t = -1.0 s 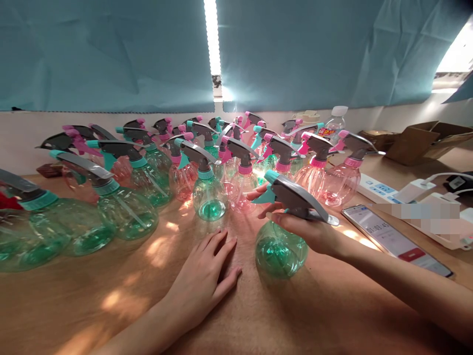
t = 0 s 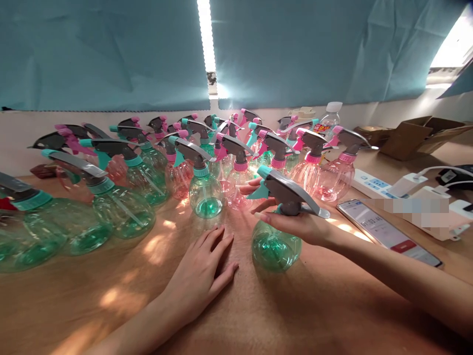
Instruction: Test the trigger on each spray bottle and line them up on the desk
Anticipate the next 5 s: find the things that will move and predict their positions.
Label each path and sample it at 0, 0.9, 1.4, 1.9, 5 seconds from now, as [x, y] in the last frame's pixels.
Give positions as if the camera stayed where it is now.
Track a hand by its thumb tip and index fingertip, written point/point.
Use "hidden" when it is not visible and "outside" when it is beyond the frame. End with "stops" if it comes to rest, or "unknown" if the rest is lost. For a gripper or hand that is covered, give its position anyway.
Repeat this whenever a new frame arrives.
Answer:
right hand: [257, 216]/[240, 184] [254, 222]/[244, 181] [255, 221]/[247, 196] [255, 221]/[250, 190] unknown

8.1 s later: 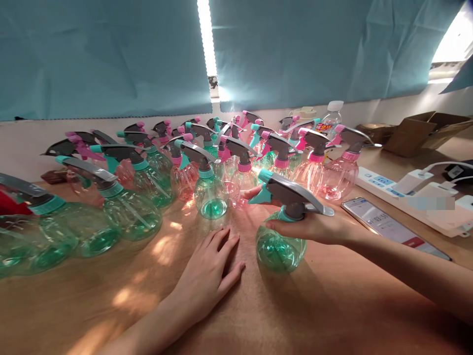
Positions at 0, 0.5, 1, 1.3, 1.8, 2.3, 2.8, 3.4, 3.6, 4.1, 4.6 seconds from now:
green spray bottle with grey and teal trigger: [283, 237] [282, 237] [285, 241] [288, 243] [284, 245] [280, 241] [227, 243] [168, 214] [169, 208] [171, 204] [171, 200]
left hand: [240, 261]/[242, 237] [241, 261]/[242, 238] [240, 260]/[243, 238] [241, 259]/[243, 237] [241, 259]/[242, 237] [237, 268]/[237, 248] [192, 302]/[204, 286] [154, 309]/[169, 292] [156, 308]/[170, 291] [156, 306]/[168, 288] [157, 303]/[168, 286]

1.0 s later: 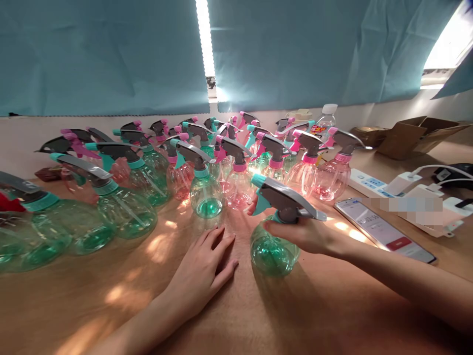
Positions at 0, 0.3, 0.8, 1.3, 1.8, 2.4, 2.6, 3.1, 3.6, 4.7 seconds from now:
green spray bottle with grey and teal trigger: [276, 239] [278, 241] [274, 243] [271, 239] [220, 241] [163, 212] [165, 207] [167, 203] [167, 198] [167, 198]
green spray bottle with grey and teal trigger: [205, 187] [205, 187] [205, 187] [205, 187] [205, 187] [205, 187] [205, 187] [205, 187] [205, 187] [210, 208]
left hand: [234, 258]/[237, 238] [234, 257]/[237, 236] [235, 257]/[236, 236] [230, 267]/[231, 247] [184, 300]/[197, 283] [147, 307]/[162, 289] [148, 305]/[163, 288] [149, 303]/[161, 286] [149, 300]/[161, 283] [194, 274]/[183, 236]

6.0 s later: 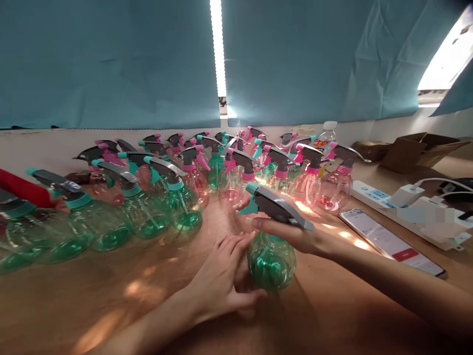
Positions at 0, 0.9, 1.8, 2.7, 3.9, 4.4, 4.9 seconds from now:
green spray bottle with grey and teal trigger: [272, 248] hidden [262, 230] stops
left hand: [263, 295]/[258, 237] [240, 281]/[242, 243] [240, 278]/[241, 244] unknown

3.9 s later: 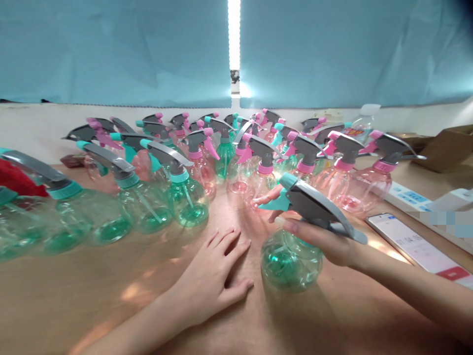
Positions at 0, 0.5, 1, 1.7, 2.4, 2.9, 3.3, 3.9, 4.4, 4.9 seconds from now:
right hand: [279, 225]/[265, 206] [278, 222]/[274, 221] [280, 222]/[280, 224] [272, 225]/[257, 197] [271, 222]/[254, 194] [269, 226]/[250, 193] [269, 228]/[251, 192] [282, 229]/[264, 211] [283, 227]/[269, 215] [276, 223]/[257, 184]

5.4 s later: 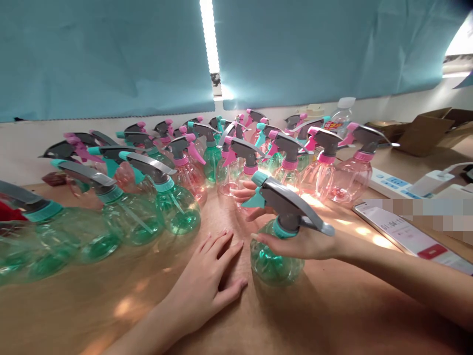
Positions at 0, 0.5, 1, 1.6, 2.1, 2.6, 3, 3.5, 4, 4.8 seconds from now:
right hand: [256, 235]/[232, 196] [259, 227]/[248, 223] [256, 227]/[236, 201] [257, 231]/[236, 199] [260, 229]/[242, 212] [264, 229]/[255, 220] [259, 232]/[235, 203] [257, 229]/[238, 201] [259, 230]/[236, 195] [261, 228]/[243, 215]

